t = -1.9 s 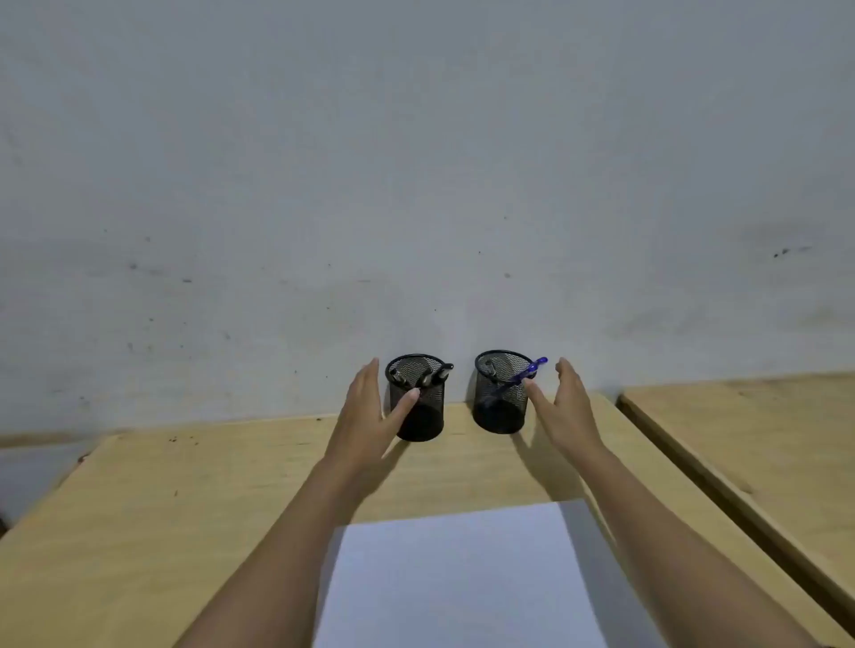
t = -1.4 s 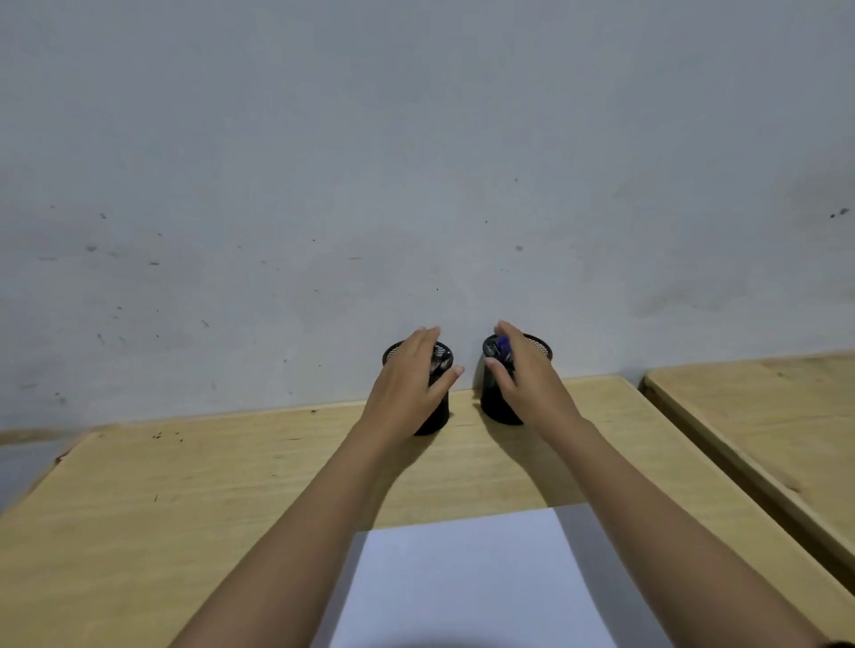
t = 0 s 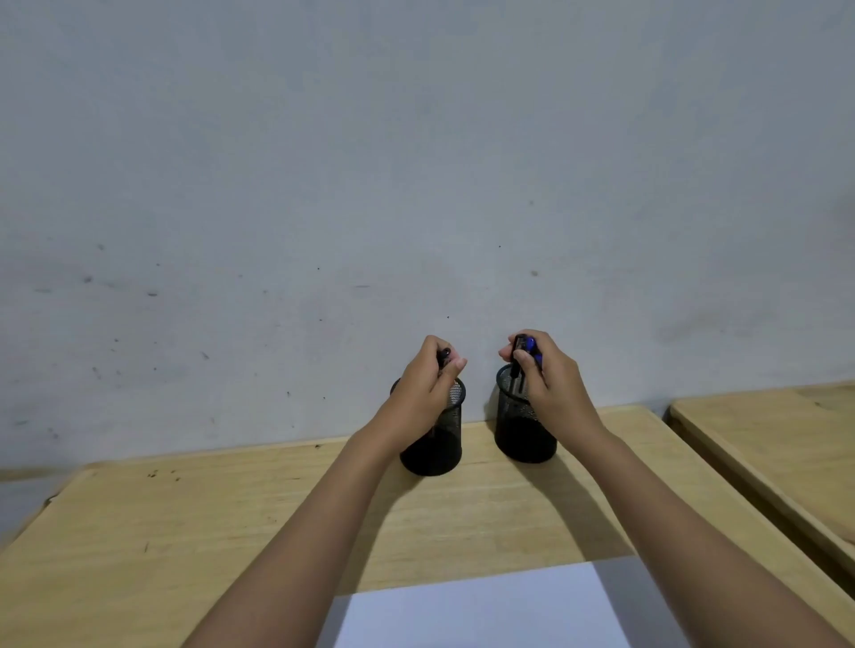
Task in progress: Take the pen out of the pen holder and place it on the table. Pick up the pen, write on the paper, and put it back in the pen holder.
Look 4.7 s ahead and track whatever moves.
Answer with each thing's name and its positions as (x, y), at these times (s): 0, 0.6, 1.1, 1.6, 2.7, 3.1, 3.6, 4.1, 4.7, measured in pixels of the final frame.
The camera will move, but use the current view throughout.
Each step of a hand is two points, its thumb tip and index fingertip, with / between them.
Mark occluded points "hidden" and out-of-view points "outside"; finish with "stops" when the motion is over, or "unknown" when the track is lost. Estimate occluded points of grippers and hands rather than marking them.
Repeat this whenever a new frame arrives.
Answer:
bunch of blue and black pens: (522, 363) (534, 363) (527, 470) (552, 491) stops
black gel pen: hidden hidden hidden (397, 491) (358, 465) (374, 476) (487, 426) (457, 491) (408, 523)
black gel pen: hidden hidden hidden (393, 495) (372, 490) stops
black gel pen: hidden hidden hidden (397, 489) (379, 490) stops
clear pen cap with black clip: hidden hidden hidden hidden hidden (313, 522) (240, 555) (297, 544) (279, 557)
left hand: (462, 356)/(458, 361) (472, 334)/(464, 341) (460, 462)/(452, 458) (462, 501)/(464, 474) (316, 554)/(301, 504) (321, 519)/(328, 517) (239, 552)/(246, 552) (302, 551)/(311, 527) outside/(331, 594)
right hand: (520, 349)/(507, 340) (523, 344)/(506, 326) (510, 472)/(497, 468) (487, 500)/(486, 471) (367, 479)/(365, 474) (360, 479)/(364, 479) (474, 424)/(475, 430) (419, 478)/(431, 493) (354, 533)/(364, 531)

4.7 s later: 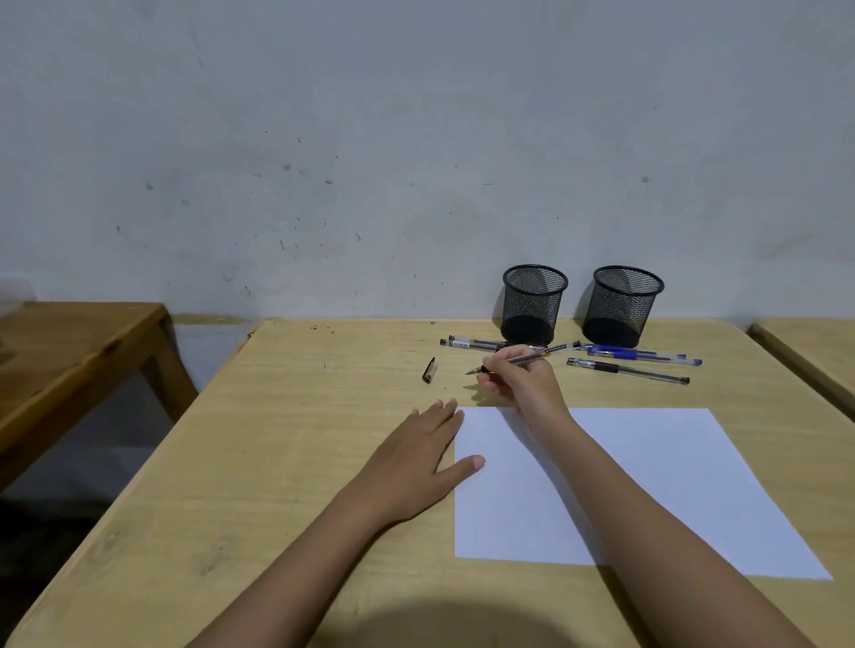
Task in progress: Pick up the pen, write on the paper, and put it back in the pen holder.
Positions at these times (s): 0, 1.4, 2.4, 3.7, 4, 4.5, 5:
black gel pen: (525, 358) (499, 371) (502, 370) (564, 331) (553, 336) (564, 334) (519, 341)
clear pen cap with black clip: (429, 370) (429, 370) (429, 370) (449, 358) (479, 344) (500, 345) hidden
left hand: (480, 452)/(464, 400) (481, 460)/(470, 407) (478, 461)/(468, 409) (451, 363)/(452, 364) (487, 355)/(485, 341) (504, 355)/(504, 340) (488, 343)/(487, 327)
right hand: (482, 362)/(491, 360) (465, 393)/(487, 383) (466, 393)/(488, 387) (528, 337)/(524, 331) (521, 339)/(513, 335) (526, 338)/(524, 334) (555, 360)/(564, 353)

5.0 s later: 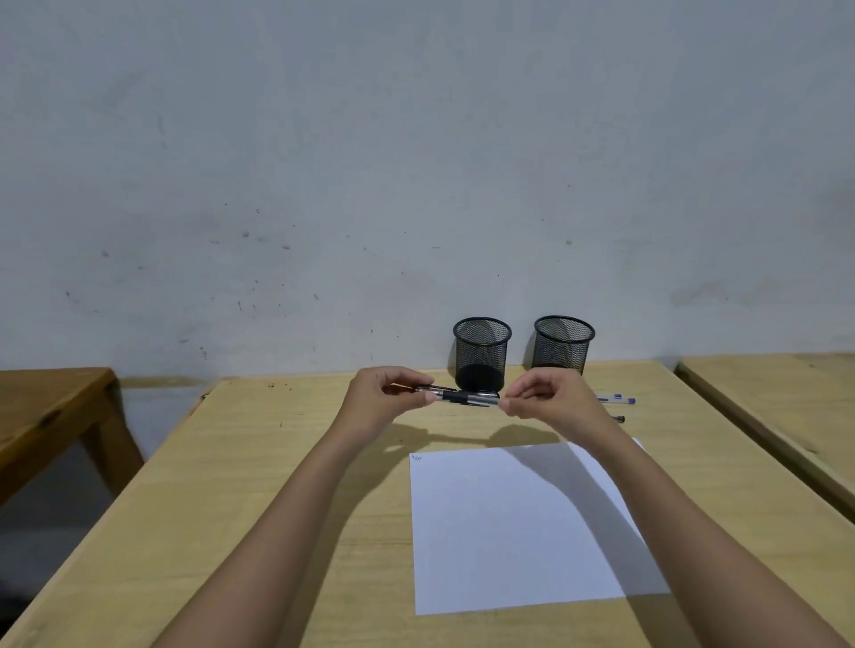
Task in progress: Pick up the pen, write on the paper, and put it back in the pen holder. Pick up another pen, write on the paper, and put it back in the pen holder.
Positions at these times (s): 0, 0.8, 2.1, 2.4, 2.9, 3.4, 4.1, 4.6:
black gel pen: (461, 393) (545, 302) (469, 347) stops
black gel pen: (447, 398) (447, 398) (443, 398) (434, 401) (446, 366) (456, 372) (510, 382) (476, 406)
clear pen cap with black clip: hidden hidden hidden hidden (411, 399) (406, 390) (368, 426) (374, 426)
left hand: (436, 395)/(435, 380) (495, 345)/(458, 315) (406, 421)/(376, 386) (402, 429)/(373, 396) (408, 405)/(397, 403) (413, 391)/(419, 381) (365, 428)/(367, 423) (385, 430)/(379, 411)
right hand: (498, 408)/(505, 401) (517, 311)/(521, 310) (455, 397)/(451, 389) (444, 395)/(439, 393) (427, 379)/(435, 374) (441, 377)/(444, 373) (483, 383)/(492, 380) (455, 399)/(460, 402)

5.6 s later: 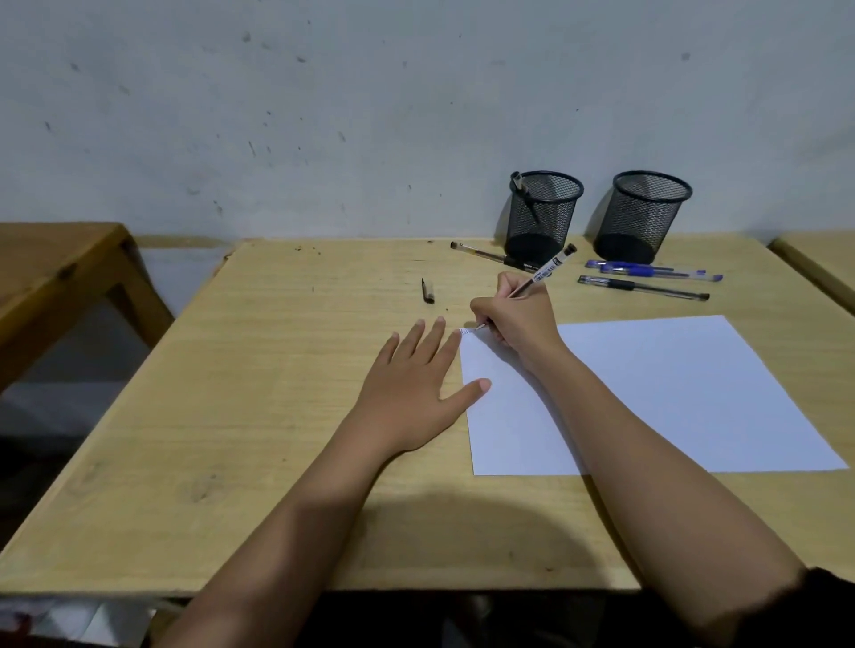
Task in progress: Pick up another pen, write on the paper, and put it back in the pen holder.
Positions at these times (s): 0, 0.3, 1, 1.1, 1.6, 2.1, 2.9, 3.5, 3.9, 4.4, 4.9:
black gel pen: (526, 285) (522, 286) (526, 283) (527, 285) (525, 286) (542, 286) (609, 244) (596, 255) (608, 247) (551, 233) (598, 188)
clear pen cap with black clip: (427, 290) (427, 290) (427, 290) (427, 290) (427, 290) (427, 290) (456, 279) (516, 267) (526, 257) (580, 200) (631, 146)
left hand: (482, 379)/(461, 322) (481, 377)/(460, 322) (481, 377)/(460, 322) (481, 377)/(460, 322) (481, 376)/(459, 321) (481, 373)/(460, 323) (458, 285)/(459, 283) (510, 274)/(519, 262) (515, 265)/(524, 253) (494, 232)/(494, 217) (526, 160)/(519, 156)
right hand: (477, 313)/(505, 307) (474, 314)/(502, 307) (479, 316)/(507, 306) (479, 315)/(507, 306) (481, 315)/(508, 305) (481, 285)/(494, 277) (549, 260)/(555, 251) (534, 272)/(537, 257) (539, 266)/(545, 249) (565, 255)/(571, 240) (562, 213)/(576, 204)

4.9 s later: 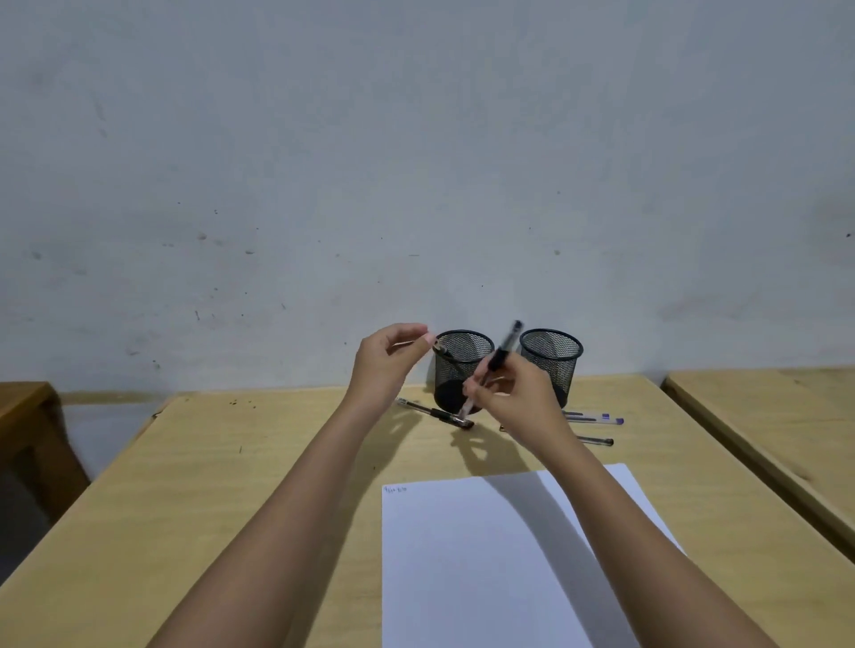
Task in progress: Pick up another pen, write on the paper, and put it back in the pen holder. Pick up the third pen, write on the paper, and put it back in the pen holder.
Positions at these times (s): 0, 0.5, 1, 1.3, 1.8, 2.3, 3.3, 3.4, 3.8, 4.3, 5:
black gel pen: (490, 369) (503, 336) (486, 353) (481, 354) stops
black gel pen: (436, 413) (436, 413) (436, 413) (436, 413) (436, 413) (423, 408) (451, 380) (455, 387) (463, 391) (449, 403) (501, 415)
clear pen cap with black clip: (513, 334) (526, 318) hidden hidden hidden hidden hidden hidden hidden hidden hidden
clear pen cap with black clip: hidden hidden hidden hidden hidden hidden (408, 416) (405, 417) (413, 415) (405, 424) (362, 451)
left hand: (434, 339)/(430, 333) (474, 386)/(455, 355) (475, 383)/(457, 354) (475, 381)/(456, 353) (471, 381)/(455, 352) (397, 442)/(376, 407) (412, 426)/(409, 415) (414, 423)/(416, 414) (407, 415)/(417, 408) (398, 426)/(406, 422) (357, 451)/(361, 446)
right hand: (469, 382)/(477, 377) (484, 336)/(490, 335) (468, 347)/(473, 347) (475, 349)/(478, 346) (478, 348)/(484, 331) (436, 415)/(430, 400) (425, 397)/(434, 391) (432, 399)/(443, 393) (446, 393)/(450, 396) (438, 405)/(438, 409) (471, 420)/(481, 418)

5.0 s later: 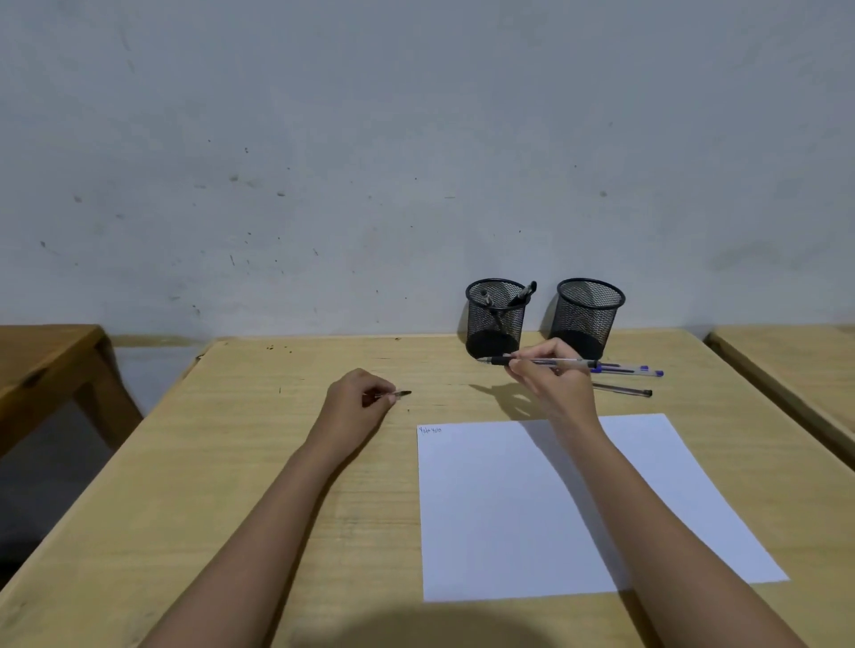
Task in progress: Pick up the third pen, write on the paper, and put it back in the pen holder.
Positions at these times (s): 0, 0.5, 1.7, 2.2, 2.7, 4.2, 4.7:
black gel pen: (538, 361) (489, 376) (487, 393) (488, 392) (491, 389) (532, 369) (515, 371)
clear pen cap with black clip: (397, 394) (394, 395) (394, 395) (394, 395) (394, 395) (406, 383) (443, 385)
left hand: (391, 394)/(395, 389) (429, 436)/(415, 397) (445, 478)/(423, 417) (444, 479)/(422, 417) (444, 480)/(422, 417) (409, 385)/(406, 390) (444, 391)/(444, 395)
right hand: (507, 365)/(519, 362) (458, 372)/(455, 371) (443, 416)/(467, 413) (444, 416)/(469, 412) (448, 416)/(472, 412) (494, 372)/(499, 369) (475, 378)/(482, 373)

